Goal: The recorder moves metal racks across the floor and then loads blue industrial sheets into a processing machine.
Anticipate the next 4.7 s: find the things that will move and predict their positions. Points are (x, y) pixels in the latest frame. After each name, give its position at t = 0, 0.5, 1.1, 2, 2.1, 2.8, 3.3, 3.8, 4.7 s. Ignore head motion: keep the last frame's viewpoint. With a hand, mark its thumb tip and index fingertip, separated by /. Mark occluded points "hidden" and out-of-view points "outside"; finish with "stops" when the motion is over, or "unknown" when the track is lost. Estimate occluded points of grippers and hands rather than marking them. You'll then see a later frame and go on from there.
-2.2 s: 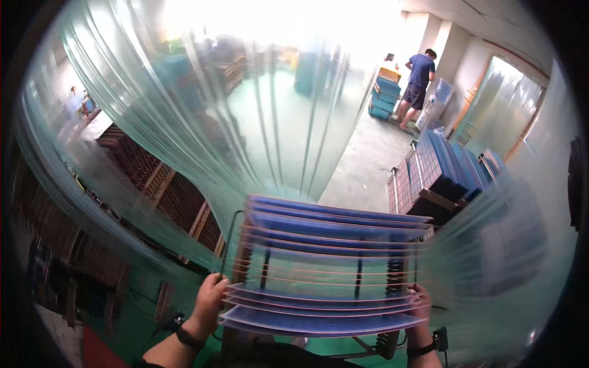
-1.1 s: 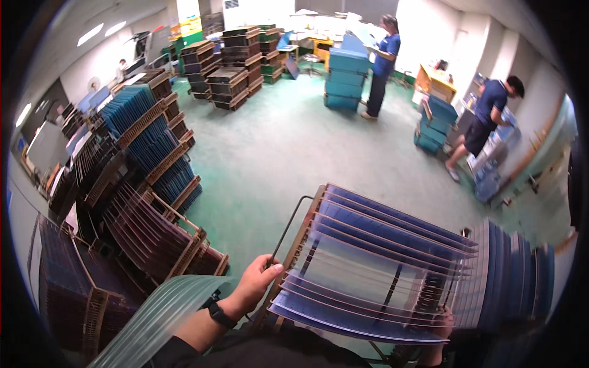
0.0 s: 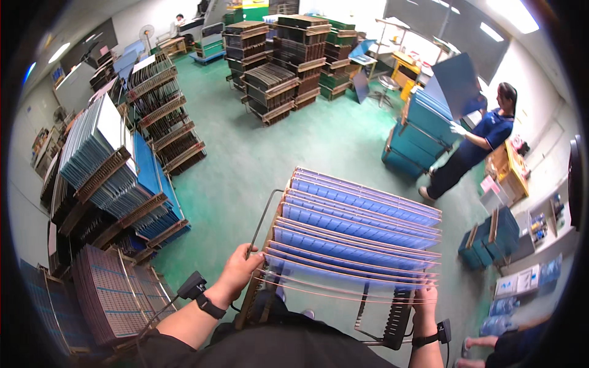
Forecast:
metal rack of blue sheets: (354, 237) (344, 133) (335, 79) (319, 57) (320, 55) (317, 55) (321, 56) (326, 66) (309, 115)
left hand: (262, 254)/(261, 251) (282, 145)/(279, 151) (293, 89)/(291, 94) (292, 62)/(290, 65) (293, 61)/(291, 63) (290, 60)/(290, 61) (291, 60)/(289, 62) (296, 70)/(295, 73) (282, 111)/(282, 114)
right hand: (419, 280)/(417, 282) (409, 191)/(408, 193) (383, 111)/(381, 115) (358, 81)/(357, 83) (359, 80)/(358, 81) (356, 81)/(356, 84) (354, 83)/(352, 84) (357, 94)/(356, 96) (332, 141)/(330, 143)

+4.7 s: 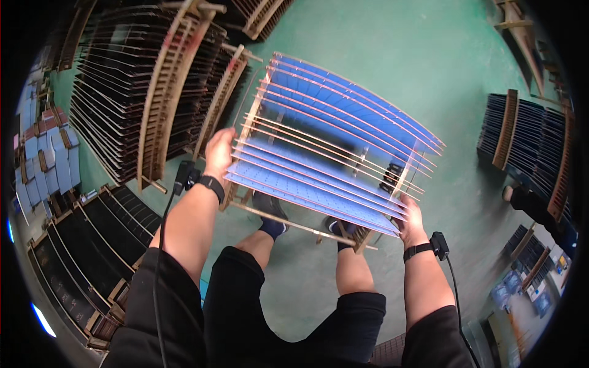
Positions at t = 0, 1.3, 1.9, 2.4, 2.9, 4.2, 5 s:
metal rack of blue sheets: (331, 147) (262, 124) stops
metal rack of black sheets: (136, 92) (136, 92) (136, 92) (136, 92) (128, 113) (309, 196) (344, 184)
left hand: (229, 131)/(235, 131) (156, 251)/(155, 239) (165, 262)/(169, 249) (75, 81)/(79, 78) (65, 108)/(80, 109) (155, 137)/(164, 154) (188, 149)/(201, 160)
right hand: (402, 193)/(396, 196) (313, 277)/(318, 263) (371, 272)/(372, 268) (210, 107)/(231, 110) (196, 122)/(189, 136) (446, 248)/(432, 245) (461, 256)/(448, 257)

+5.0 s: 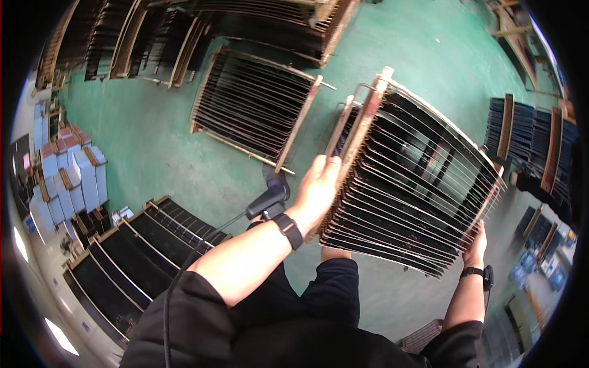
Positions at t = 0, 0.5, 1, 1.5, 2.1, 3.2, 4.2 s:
metal rack of black sheets: (255, 109) (255, 109) (255, 109) (251, 108) (162, 157) (481, 229) (473, 297)
left hand: (337, 161)/(341, 168) (295, 178)/(301, 179) (201, 141)/(197, 133) (193, 89)/(197, 95) (88, 175)/(102, 171) (358, 298)/(355, 300) (142, 166)/(144, 164)
right hand: (483, 221)/(475, 223) (511, 215)/(509, 209) (292, 117)/(300, 118) (320, 117)/(315, 124) (225, 171)/(229, 168) (541, 271)/(529, 259) (174, 260)/(193, 227)

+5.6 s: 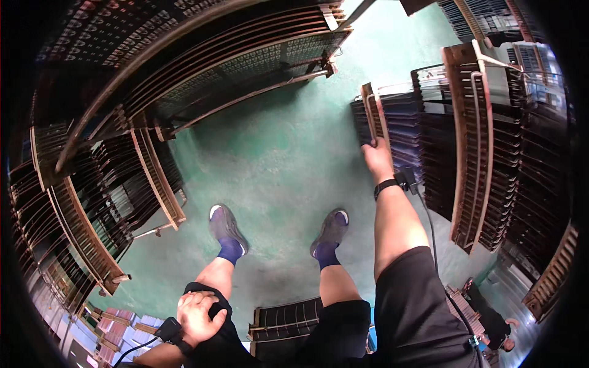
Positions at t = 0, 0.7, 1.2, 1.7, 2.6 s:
metal rack of blue sheets: (391, 138) (327, 159) (286, 175) (228, 186) (215, 210)
metal rack of black sheets: (456, 147) (397, 180) (361, 201) (271, 218) (273, 232)
metal rack of black sheets: (534, 193) (508, 236) (488, 261) (391, 283) (392, 305)
left hand: (224, 313)/(216, 303) (203, 323)/(196, 311) (176, 318)/(171, 308) (169, 315)/(164, 304) (177, 322)/(172, 311)
right hand: (367, 147)/(375, 142) (289, 175)/(304, 163) (253, 190)/(272, 178) (202, 201)/(223, 188) (172, 245)/(175, 234)

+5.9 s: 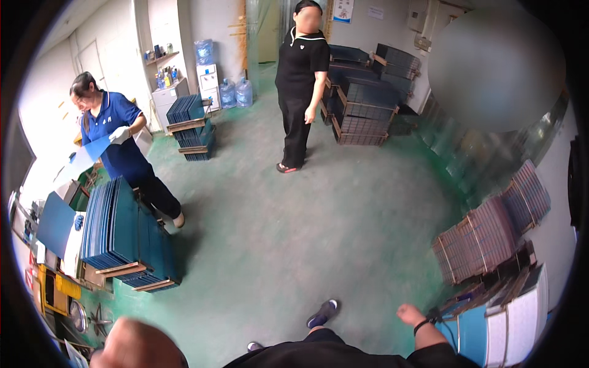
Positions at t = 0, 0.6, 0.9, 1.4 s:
right hand: (397, 313)/(399, 312) (415, 230)/(414, 227) (428, 226)/(427, 225) (438, 206)/(436, 208)

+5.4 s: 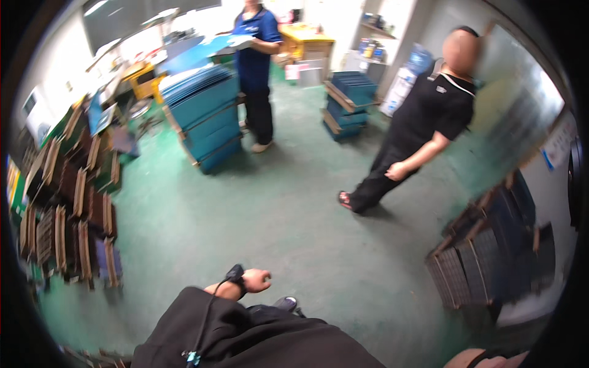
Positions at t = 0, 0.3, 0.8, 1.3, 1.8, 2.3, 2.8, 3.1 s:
small black earbud: hidden hidden (417, 345) (376, 322) (370, 321) (368, 320) (367, 321) (358, 323)
left hand: (270, 284)/(270, 277) (274, 284)/(274, 278) (301, 285)/(302, 278) (366, 326)/(378, 313) (362, 325)/(370, 316) (360, 324)/(369, 317) (360, 326)/(368, 317) (354, 325)/(360, 321)

